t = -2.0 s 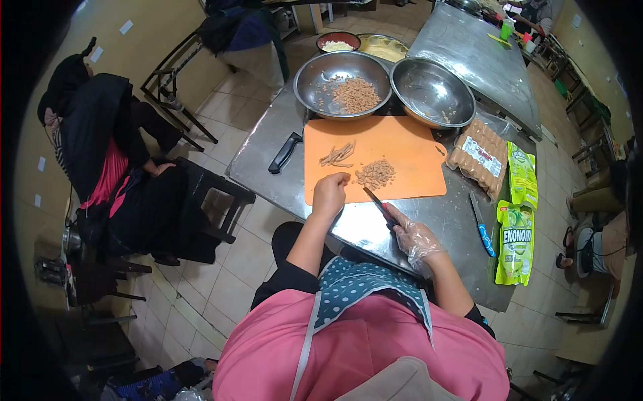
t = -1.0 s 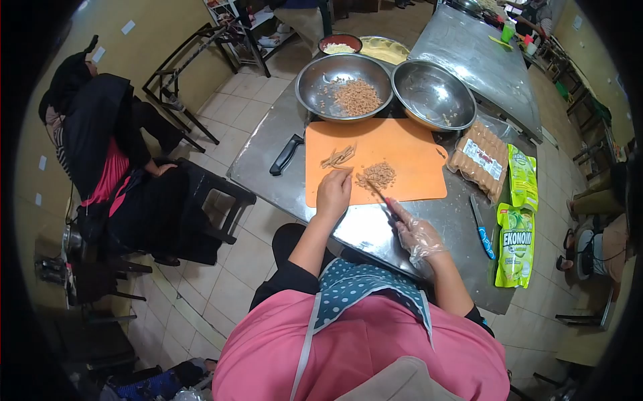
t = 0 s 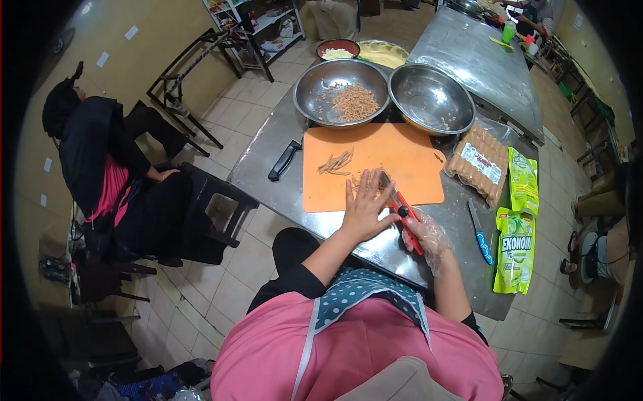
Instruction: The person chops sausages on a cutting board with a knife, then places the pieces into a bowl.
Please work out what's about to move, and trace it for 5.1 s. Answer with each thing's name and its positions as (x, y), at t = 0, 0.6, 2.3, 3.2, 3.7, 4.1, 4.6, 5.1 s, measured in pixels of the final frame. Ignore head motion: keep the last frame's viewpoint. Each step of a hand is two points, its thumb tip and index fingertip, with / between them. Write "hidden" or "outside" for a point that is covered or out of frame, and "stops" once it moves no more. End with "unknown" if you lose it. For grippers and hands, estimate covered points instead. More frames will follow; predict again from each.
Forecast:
red-handled knife: (400, 208) (423, 154) stops
left hand: (398, 217)/(392, 181) (329, 192)/(326, 185) (393, 158)/(385, 145) (325, 155)/(326, 146) (354, 154)/(345, 150) (350, 145)/(349, 144) (328, 132)/(327, 128) (332, 147)/(330, 145)
right hand: (406, 219)/(401, 209) (420, 173)/(422, 170) stops

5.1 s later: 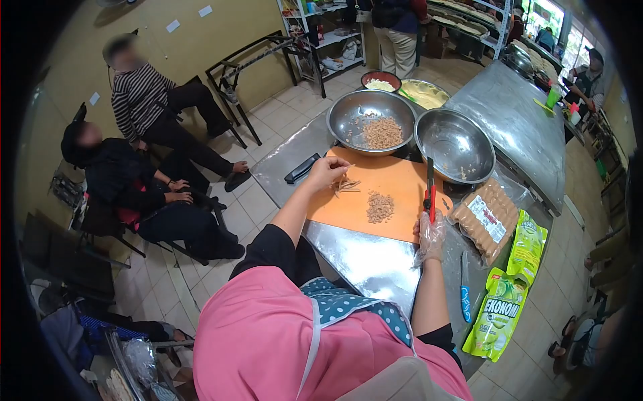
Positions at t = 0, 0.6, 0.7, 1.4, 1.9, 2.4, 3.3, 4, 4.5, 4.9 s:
red-handled knife: (431, 191) (430, 192) (430, 192) (430, 192) (428, 191) (429, 192) (401, 208) (370, 225) stops
bunch of thin sausage strips: (346, 185) (348, 184) (348, 184) (348, 187) (350, 189) (349, 202) stops
left hand: (347, 167)/(347, 165) (355, 176)/(355, 174) (353, 174)/(352, 174) (353, 193)/(352, 177) (356, 193)/(357, 184) (357, 205)/(358, 195) (352, 206)/(352, 192) (353, 207)/(356, 198) stops
right hand: (422, 212)/(423, 211) (422, 212)/(424, 211) (422, 212)/(424, 211) (421, 213)/(424, 210) (421, 213)/(423, 210) (420, 213)/(422, 211) (397, 233)/(406, 216) (373, 251)/(379, 226) stops

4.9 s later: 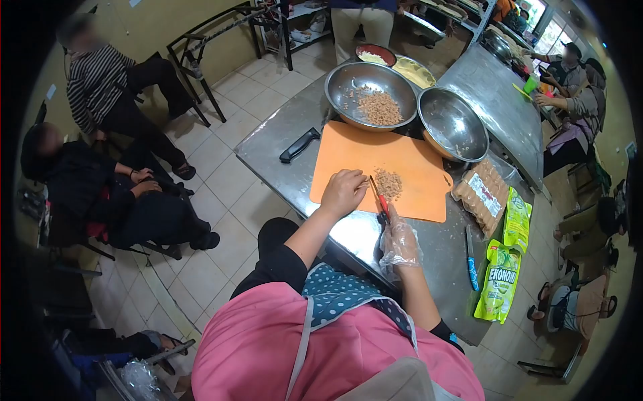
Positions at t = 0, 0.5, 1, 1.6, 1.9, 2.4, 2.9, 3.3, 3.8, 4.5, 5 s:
red-handled knife: (382, 202) (382, 200) (375, 197) (381, 201) (375, 197) (383, 214) (374, 205) (380, 205) (376, 215) (371, 200) (379, 204)
right hand: (389, 229)/(391, 203) (390, 229)/(392, 203) (384, 228)/(382, 197) (388, 242)/(390, 202) (382, 230)/(380, 199) (389, 242)/(391, 213) (380, 242)/(381, 207) (384, 236)/(386, 206) (384, 249)/(382, 219) (381, 232)/(376, 202) (387, 237)/(387, 208)

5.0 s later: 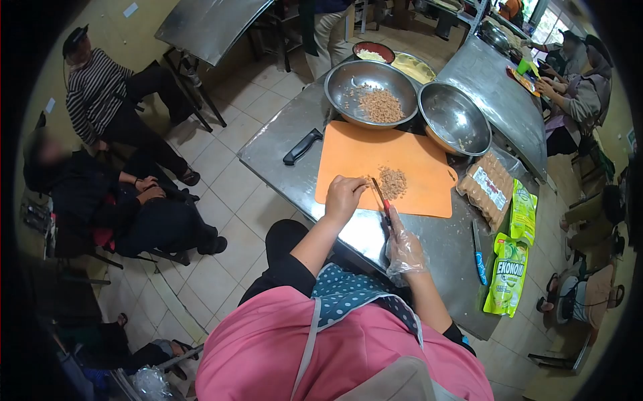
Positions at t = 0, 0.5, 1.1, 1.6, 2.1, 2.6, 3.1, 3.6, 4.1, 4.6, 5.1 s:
red-handled knife: (385, 203) (376, 197) (383, 211) (372, 191) (384, 213) (373, 196) (381, 213) (375, 200) (376, 209) (373, 202) (373, 205)
right hand: (394, 235)/(392, 206) (387, 228)/(382, 200) (394, 240)/(389, 212) (382, 218)/(377, 193) (396, 242)/(392, 215) (387, 228)/(380, 198) (394, 243)/(388, 219) (386, 229)/(380, 205) (392, 245)/(383, 215) (386, 233)/(379, 206) (386, 233)/(380, 210)

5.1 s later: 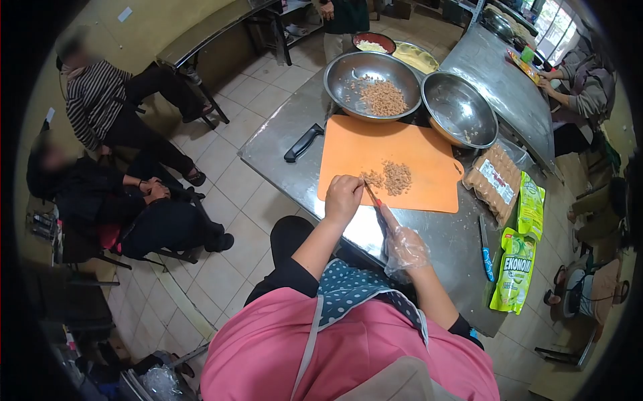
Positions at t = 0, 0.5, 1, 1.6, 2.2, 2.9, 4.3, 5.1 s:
right hand: (390, 230)/(383, 206) (392, 232)/(387, 205) (385, 222)/(380, 193) (396, 239)/(389, 213) (389, 239)/(385, 210) (391, 230)/(386, 204) (385, 228)/(380, 202) (394, 241)/(388, 215)

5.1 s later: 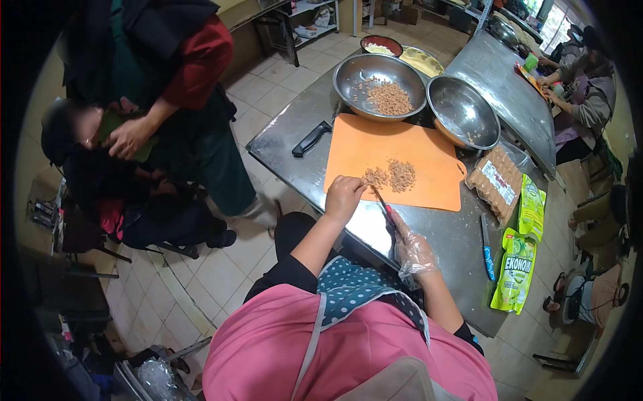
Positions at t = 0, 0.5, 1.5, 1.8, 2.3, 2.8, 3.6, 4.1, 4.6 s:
red-handled knife: (387, 208) (371, 192) (379, 205) (382, 206) (381, 206) (382, 205) (402, 184) (396, 186) (396, 186)
right hand: (398, 237)/(393, 210) (385, 224)/(377, 196) (391, 246)/(387, 210) (393, 245)/(388, 210) (392, 248)/(390, 209) (394, 244)/(389, 208) (402, 209)/(401, 203) (400, 212)/(397, 207) (401, 211)/(399, 209)

